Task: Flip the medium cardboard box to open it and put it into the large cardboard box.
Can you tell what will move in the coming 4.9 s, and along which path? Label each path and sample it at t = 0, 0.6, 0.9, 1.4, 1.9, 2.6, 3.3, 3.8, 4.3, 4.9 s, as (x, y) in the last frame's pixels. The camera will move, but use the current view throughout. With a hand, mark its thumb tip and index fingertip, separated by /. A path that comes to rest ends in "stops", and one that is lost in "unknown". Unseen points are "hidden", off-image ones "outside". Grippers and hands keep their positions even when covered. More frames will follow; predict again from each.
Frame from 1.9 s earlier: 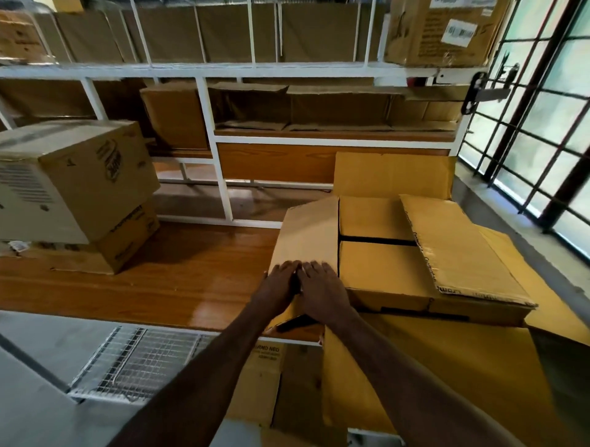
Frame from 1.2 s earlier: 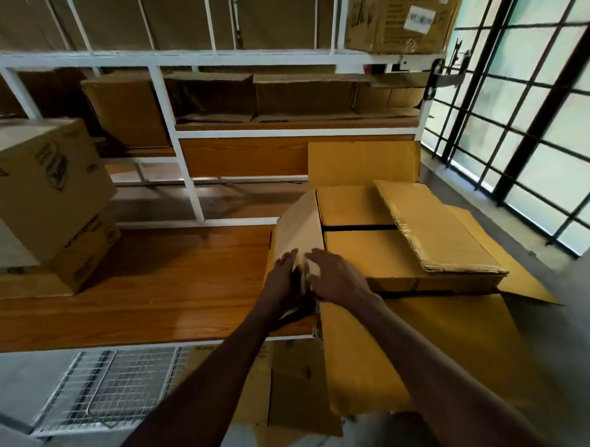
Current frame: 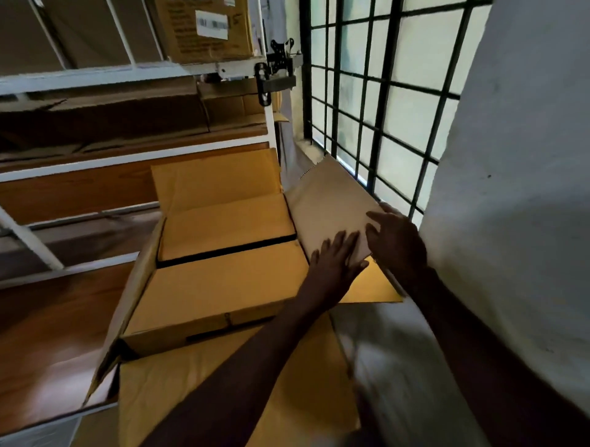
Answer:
yellow-brown medium cardboard box: (230, 263) (231, 265) (232, 263) (232, 263) (232, 262) (199, 278) (219, 313) (226, 300) (223, 293) (205, 289)
left hand: (366, 261)/(354, 232) (355, 295)/(352, 279) (350, 300)/(344, 291) (314, 268)/(303, 247) (220, 269)/(203, 257) (181, 254)/(173, 252) (218, 431)/(205, 376) (235, 429)/(216, 379) (233, 423)/(213, 369) (194, 281)/(174, 240)
right hand: (369, 228)/(367, 215) (358, 282)/(354, 282) (352, 285)/(350, 280) (322, 246)/(324, 234) (238, 265)/(245, 246) (214, 265)/(224, 235) (262, 424)/(236, 373) (252, 412)/(244, 369) (252, 404)/(245, 367) (243, 268)/(229, 257)

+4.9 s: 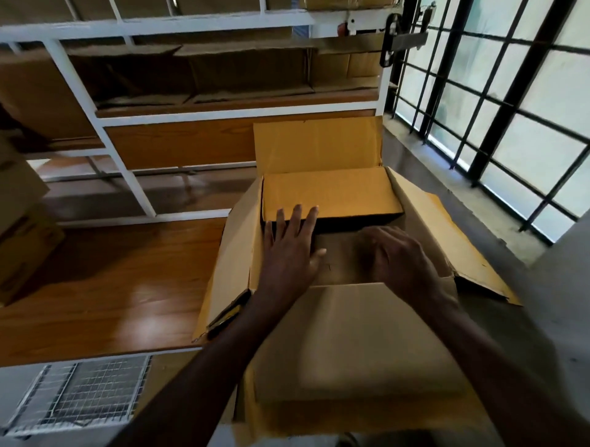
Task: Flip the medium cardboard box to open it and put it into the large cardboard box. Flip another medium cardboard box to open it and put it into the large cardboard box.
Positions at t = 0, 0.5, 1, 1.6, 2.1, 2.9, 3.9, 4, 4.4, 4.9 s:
yellow-brown medium cardboard box: (336, 258) (343, 249) (342, 225) (334, 227) (333, 236) (335, 238) (228, 239) stops
left hand: (324, 248)/(310, 203) (303, 220)/(313, 184) (297, 158)/(299, 138) (295, 124)/(285, 101) (296, 137)/(285, 111) (307, 138)/(295, 108) (149, 225)/(148, 231) (95, 233)/(98, 236) outside outside
right hand: (377, 243)/(363, 229) (360, 222)/(351, 187) (368, 146)/(366, 144) (354, 115)/(359, 98) (341, 127)/(352, 101) (340, 127)/(352, 100) (171, 213)/(177, 210) (115, 226)/(122, 222) outside outside

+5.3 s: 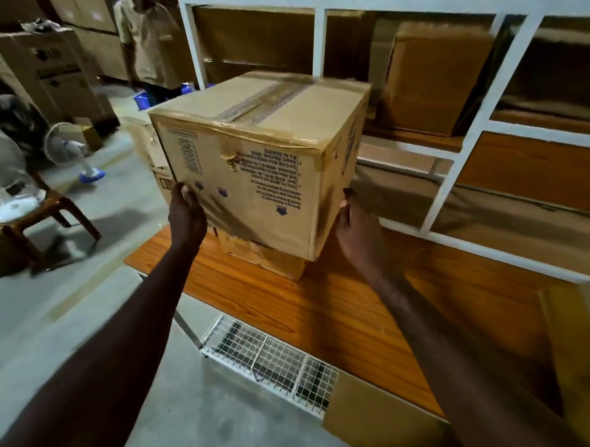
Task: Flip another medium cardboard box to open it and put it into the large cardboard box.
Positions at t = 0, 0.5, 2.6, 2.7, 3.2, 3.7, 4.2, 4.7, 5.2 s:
"Handle with care" cardboard box: (263, 161) (269, 163) hidden (468, 295) (512, 261) (517, 283) (504, 273) (503, 277) (510, 285)
left hand: (185, 187)/(184, 186) (194, 182)/(204, 188) unknown
right hand: (339, 204)/(341, 192) (327, 205)/(309, 213) unknown

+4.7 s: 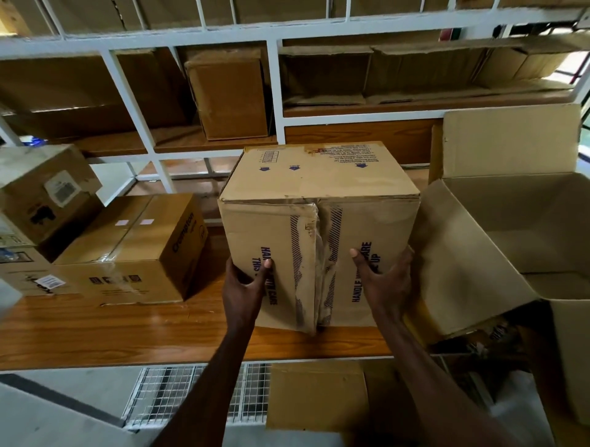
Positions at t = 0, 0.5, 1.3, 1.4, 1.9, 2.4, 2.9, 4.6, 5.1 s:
"Handle with care" cardboard box: (318, 230) (320, 234) (315, 250) (316, 249) (316, 247) (318, 252) (322, 260) outside outside
left hand: (269, 262)/(245, 253) (266, 217)/(246, 211) (267, 220)/(253, 230) (267, 220)/(254, 230) (265, 238)/(246, 236) (253, 261)/(248, 256) (244, 232)/(243, 233) outside outside
right hand: (350, 251)/(399, 241) (360, 210)/(409, 185) (337, 209)/(367, 206) (339, 212)/(368, 205) (358, 243)/(376, 226) (374, 253)/(392, 262) (394, 215)/(406, 234) outside outside

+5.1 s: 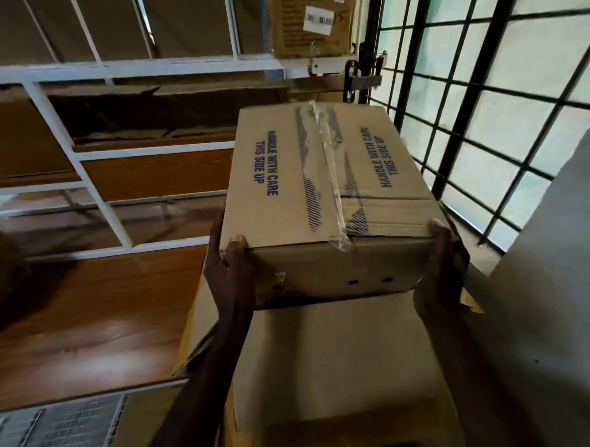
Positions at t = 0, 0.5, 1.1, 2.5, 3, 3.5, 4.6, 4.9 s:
"Handle with care" cardboard box: (332, 203) (322, 231) (315, 241) (282, 237) (294, 242) (301, 242) (304, 240) (304, 236)
left hand: (234, 237)/(222, 210) (241, 253)/(229, 240) (258, 265)/(243, 250) (186, 250)/(181, 219) (201, 304)/(195, 276) (219, 309)/(218, 287) (385, 255)/(362, 219) (405, 252)/(399, 212)
right hand: (438, 225)/(432, 224) (401, 234)/(403, 229) (392, 252)/(395, 243) (190, 261)/(191, 229) (188, 310)/(196, 270) (205, 318)/(208, 280) (380, 209)/(358, 185) (420, 205)/(418, 183)

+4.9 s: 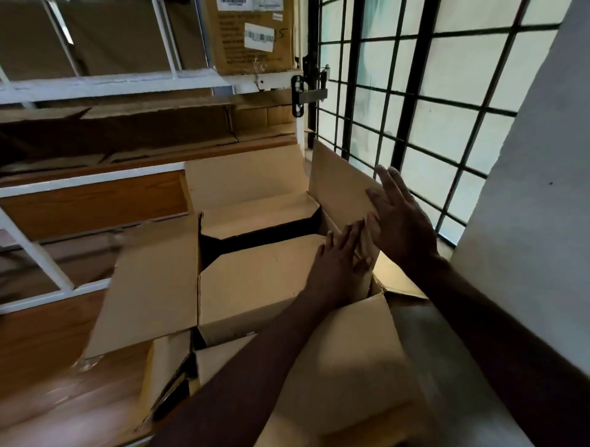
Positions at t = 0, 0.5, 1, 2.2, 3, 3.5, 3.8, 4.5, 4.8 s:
"Handle with care" cardboard box: (267, 258) (272, 262) (276, 266) (278, 255) (282, 285) (287, 290) (281, 282) (277, 285) (278, 280)
left hand: (369, 262)/(358, 223) (386, 265)/(381, 234) (386, 268)/(375, 254) (247, 257)/(224, 244) (237, 321)/(243, 311) (273, 393)/(261, 333) (276, 378)/(266, 312) (266, 313)/(246, 273) (250, 267)/(236, 235)
right hand: (376, 215)/(372, 194) (409, 231)/(413, 224) (388, 287)/(386, 261) (299, 250)/(312, 225) (349, 327)/(341, 304) (335, 369)/(315, 319) (313, 364)/(307, 296) (297, 308)/(296, 278) (291, 275)/(291, 245)

